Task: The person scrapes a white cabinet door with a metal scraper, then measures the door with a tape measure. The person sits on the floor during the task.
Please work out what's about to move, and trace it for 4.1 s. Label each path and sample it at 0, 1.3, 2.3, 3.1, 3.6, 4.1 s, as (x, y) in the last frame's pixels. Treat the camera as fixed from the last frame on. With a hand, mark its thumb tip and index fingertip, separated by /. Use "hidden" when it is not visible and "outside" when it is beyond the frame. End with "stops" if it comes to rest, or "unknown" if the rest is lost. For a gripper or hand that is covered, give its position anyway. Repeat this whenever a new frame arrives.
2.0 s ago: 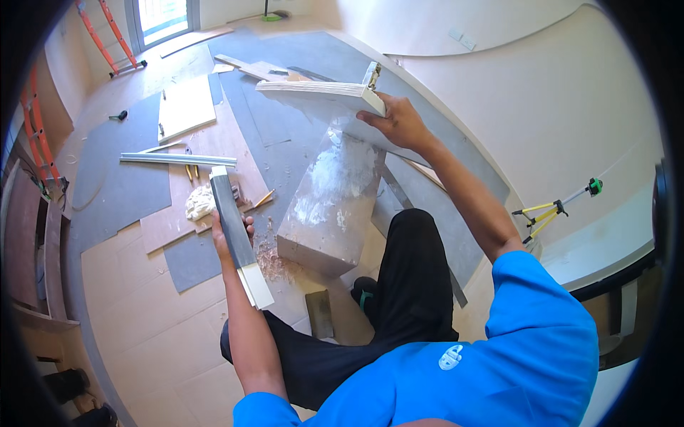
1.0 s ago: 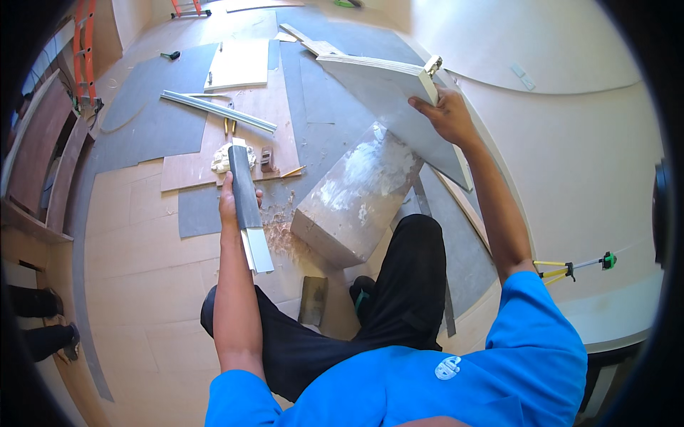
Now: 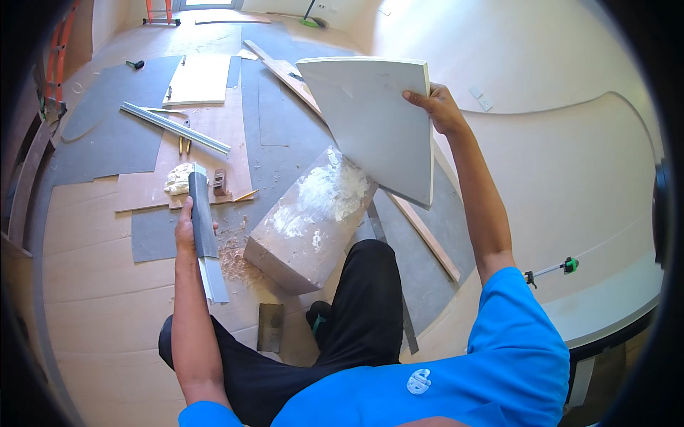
white cabinet door with hinges: (376, 123) (305, 202) (305, 212) stops
metal scraper bar wrapped in dark sandpaper: (204, 235) (219, 233) (220, 195) (217, 195) (220, 200) (212, 161)
left hand: (188, 195)/(203, 203) (207, 196)/(217, 207) (219, 162)/(221, 170) (218, 161)/(216, 172) (221, 166)/(223, 175) (215, 136)/(213, 150)
right hand: (404, 95)/(403, 92) (298, 273)/(290, 250) (235, 152)/(236, 156) (237, 154)/(240, 165) (239, 153)/(241, 163) (233, 152)/(236, 163)

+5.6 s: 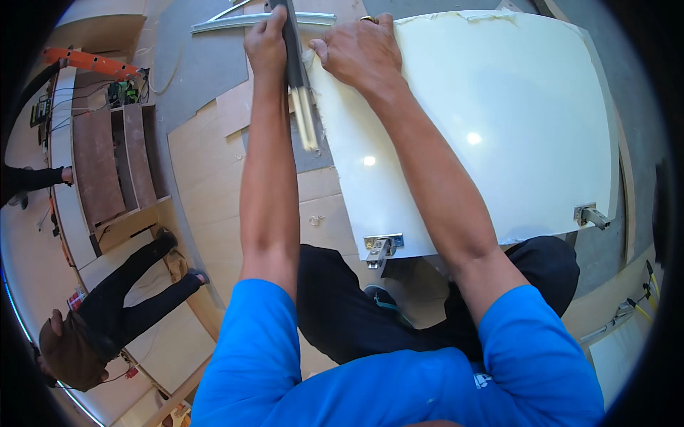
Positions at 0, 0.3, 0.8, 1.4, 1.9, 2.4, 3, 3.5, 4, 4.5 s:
metal scraper bar wrapped in dark sandpaper: (296, 62) (304, 83) (325, 125) (306, 87) (317, 109) (334, 146) (315, 96) (334, 143) (323, 118) (300, 71)
left hand: (280, 11)/(289, 25) (285, 34)/(299, 47) (310, 74)/(318, 85) (289, 31)/(301, 50) (304, 54)/(315, 64) (320, 90)/(333, 92) (296, 54)/(310, 57) (319, 94)/(329, 102) (311, 65)/(318, 77) (295, 24)/(301, 35)
right hand: (317, 43)/(336, 50) (320, 41)/(339, 52) (330, 40)/(350, 46) (320, 36)/(339, 44) (332, 34)/(348, 41) (335, 34)/(353, 38) (327, 33)/(347, 37) (335, 37)/(353, 47) (330, 34)/(347, 44) (322, 42)/(343, 49)

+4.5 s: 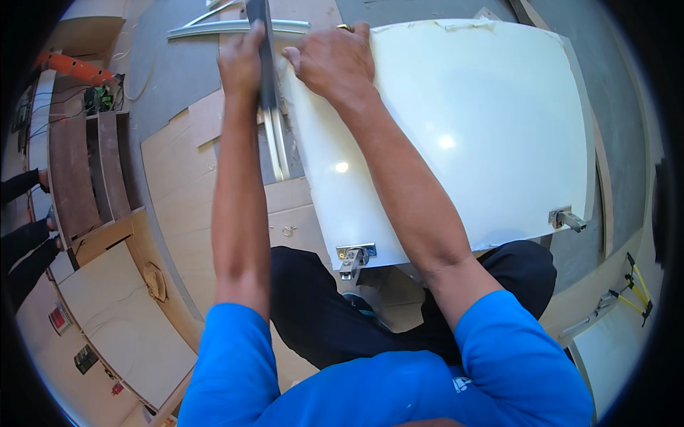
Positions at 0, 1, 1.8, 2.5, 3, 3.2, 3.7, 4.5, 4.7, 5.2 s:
white cabinet door with hinges: (447, 139) (451, 136) (449, 140) (461, 141) (472, 139) (469, 136) (470, 139) (453, 127) stops
metal scraper bar wrapped in dark sandpaper: (267, 83) (290, 127) (306, 172) (306, 180) (333, 254) (321, 231) (329, 249) (306, 173) (299, 166) (279, 170)
left hand: (263, 36)/(269, 46) (280, 72)/(284, 89) (290, 113)/(300, 125) (281, 119)/(286, 127) (324, 219)/(325, 223) (308, 168)/(311, 176) (318, 208)/(321, 221) (317, 165)/(303, 169) (314, 172)/(300, 170) (300, 163)/(292, 155)
right hand: (290, 53)/(311, 60) (300, 46)/(316, 48) (306, 41)/(324, 43) (300, 36)/(321, 29) (309, 27)/(330, 17) (297, 32)/(321, 23) (305, 25)/(327, 17) (328, 168)/(337, 144) (341, 211)/(344, 192) outside

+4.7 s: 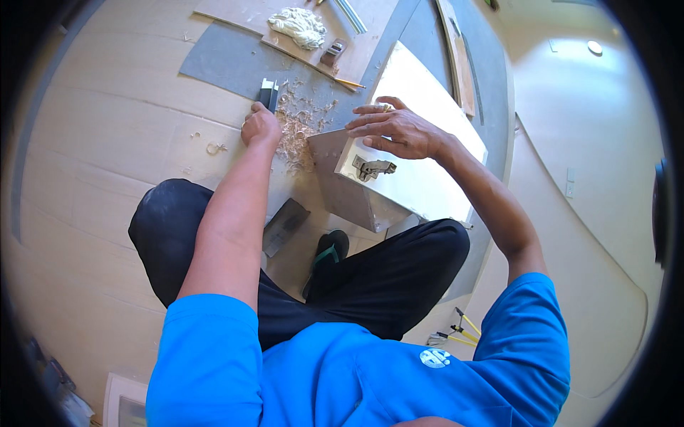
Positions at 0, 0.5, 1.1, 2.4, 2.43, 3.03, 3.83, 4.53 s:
metal scraper bar wrapped in dark sandpaper: (267, 101) (271, 87) (261, 143) stops
left hand: (268, 117)/(252, 107) (283, 97)/(273, 89) (364, 130)/(347, 97) (377, 68)/(366, 41) (370, 76)/(359, 54) (285, 104)/(278, 89) (133, 337)/(134, 335) unknown
right hand: (365, 140)/(355, 134) (417, 33)/(419, 30) (352, 94)/(348, 67) (418, 25)/(402, 26) (419, 26)/(404, 26) (447, 38)/(442, 32) (427, 302)/(421, 294) (409, 398)/(402, 383)

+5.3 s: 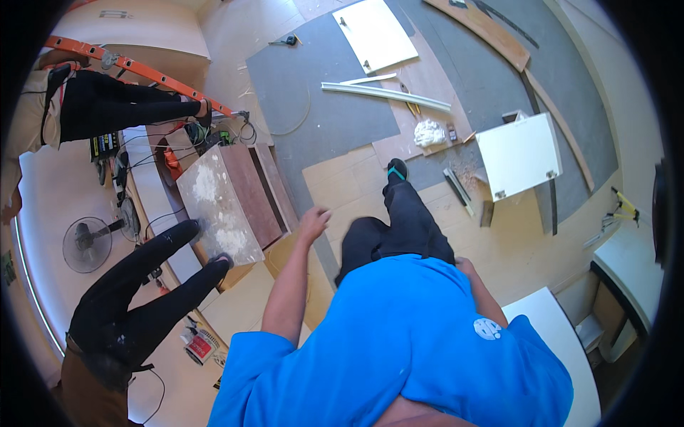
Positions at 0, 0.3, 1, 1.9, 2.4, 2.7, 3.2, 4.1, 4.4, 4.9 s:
black tape measure with green blade: (291, 41) (291, 41) (291, 41) (301, 53) (381, 216) (393, 238) (431, 213) (448, 146) stops
left hand: (327, 213)/(325, 214) (274, 222)/(273, 225) (299, 52)/(290, 49) (292, 63)/(310, 61) (363, 208)/(392, 217) (393, 247)/(425, 242) (406, 203)/(394, 201) (452, 137)/(447, 144) stops
right hand: (450, 262)/(449, 263) (447, 163)/(449, 161) (331, 288)/(330, 296) (354, 157)/(356, 161) (437, 219)/(428, 205) (467, 285)/(459, 263) (553, 323)/(555, 305) (510, 147)/(518, 136) (507, 134)/(517, 124) (507, 127)/(514, 118)

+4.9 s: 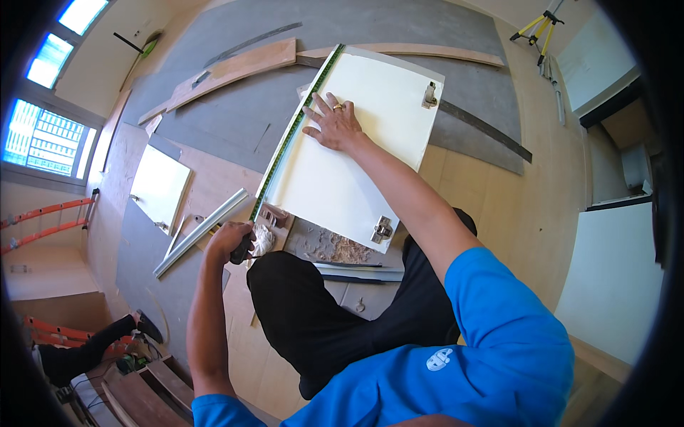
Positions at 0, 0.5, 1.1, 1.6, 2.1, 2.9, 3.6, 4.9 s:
black tape measure with green blade: (242, 248) (242, 247) (250, 253) (255, 252) (254, 252) (245, 249) stops

